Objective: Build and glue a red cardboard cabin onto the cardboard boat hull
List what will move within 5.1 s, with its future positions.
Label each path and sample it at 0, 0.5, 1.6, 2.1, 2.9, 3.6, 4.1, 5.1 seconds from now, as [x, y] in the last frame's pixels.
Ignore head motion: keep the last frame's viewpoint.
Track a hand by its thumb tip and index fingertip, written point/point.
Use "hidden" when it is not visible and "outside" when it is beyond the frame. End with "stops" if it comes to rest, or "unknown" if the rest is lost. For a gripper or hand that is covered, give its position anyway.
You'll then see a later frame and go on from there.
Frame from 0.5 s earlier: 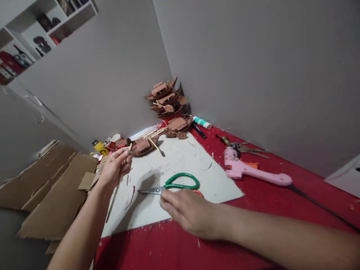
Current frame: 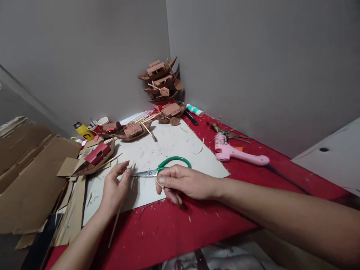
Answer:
scissors with green and orange handles: [159, 172] [159, 172] [159, 172] [171, 171] [153, 175] [155, 181] stops
long wooden stick: [120, 206] [132, 175] hidden hidden hidden hidden hidden hidden
short wooden stick piece: [160, 184] [157, 178] [143, 174] [131, 171] [132, 173] [134, 174] [135, 174] [139, 177]
left hand: [134, 170]/[133, 165] [157, 181]/[157, 179] [142, 175]/[138, 168] [133, 174]/[130, 173] [119, 176]/[115, 172] [134, 178]/[129, 175] [138, 178]/[132, 176] [143, 181]/[137, 182]
right hand: [154, 181]/[159, 194] [154, 176]/[160, 190] [175, 171]/[173, 169] [191, 180]/[187, 175] [151, 206]/[153, 175] [158, 193]/[160, 181] [160, 190]/[162, 180] [159, 187]/[159, 172]

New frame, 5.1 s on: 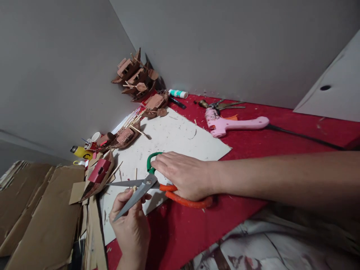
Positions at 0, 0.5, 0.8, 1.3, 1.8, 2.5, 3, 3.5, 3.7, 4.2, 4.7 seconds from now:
scissors with green and orange handles: [156, 183] [157, 182] [157, 182] [158, 183] [158, 183] [157, 159] [158, 161] [158, 160] [158, 158] [159, 168] [158, 179]
long wooden stick: hidden hidden hidden hidden hidden hidden [134, 212] [130, 206] [135, 211] [125, 216] [134, 215]
left hand: [139, 192]/[135, 194] [136, 190]/[142, 191] [139, 192]/[147, 201] [139, 193]/[148, 206] [128, 192]/[139, 197] [144, 182]/[145, 182] [133, 181]/[132, 183] [134, 182]/[135, 185] [141, 183]/[142, 180] [121, 185]/[126, 184] [129, 189]/[133, 187]
right hand: [161, 191]/[158, 174] [161, 192]/[161, 178] [161, 190]/[160, 174] [163, 192]/[161, 177] [162, 189]/[165, 177] [158, 167]/[168, 166] [159, 170]/[169, 168] [161, 169]/[169, 167] [162, 168]/[170, 166] [157, 190]/[168, 174] [162, 208]/[165, 177]

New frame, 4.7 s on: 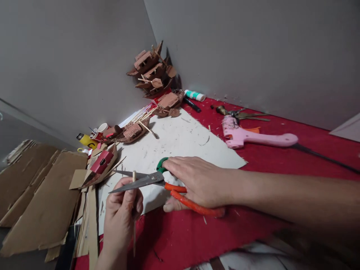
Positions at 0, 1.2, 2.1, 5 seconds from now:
long wooden stick: [134, 212] [138, 189] [144, 185] hidden
left hand: [132, 185]/[135, 184] [139, 189]/[141, 196] [148, 182]/[154, 187] [96, 163]/[97, 163]
right hand: [163, 210]/[169, 179] [171, 197]/[172, 183] [170, 180]/[175, 173] unknown

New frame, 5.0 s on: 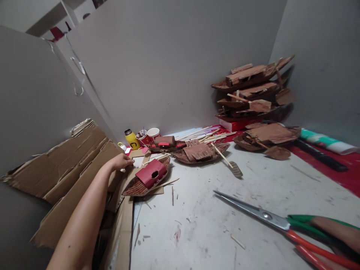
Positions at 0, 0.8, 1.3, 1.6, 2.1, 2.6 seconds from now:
cardboard boat with red cabin: [151, 177] [151, 177] [151, 177] [151, 177] [151, 177] [157, 201]
left hand: [136, 162]/[135, 162] [141, 163]/[139, 161] [144, 163]/[142, 162] [146, 155]/[140, 157] [167, 246]/[161, 248] [171, 256]/[167, 257]

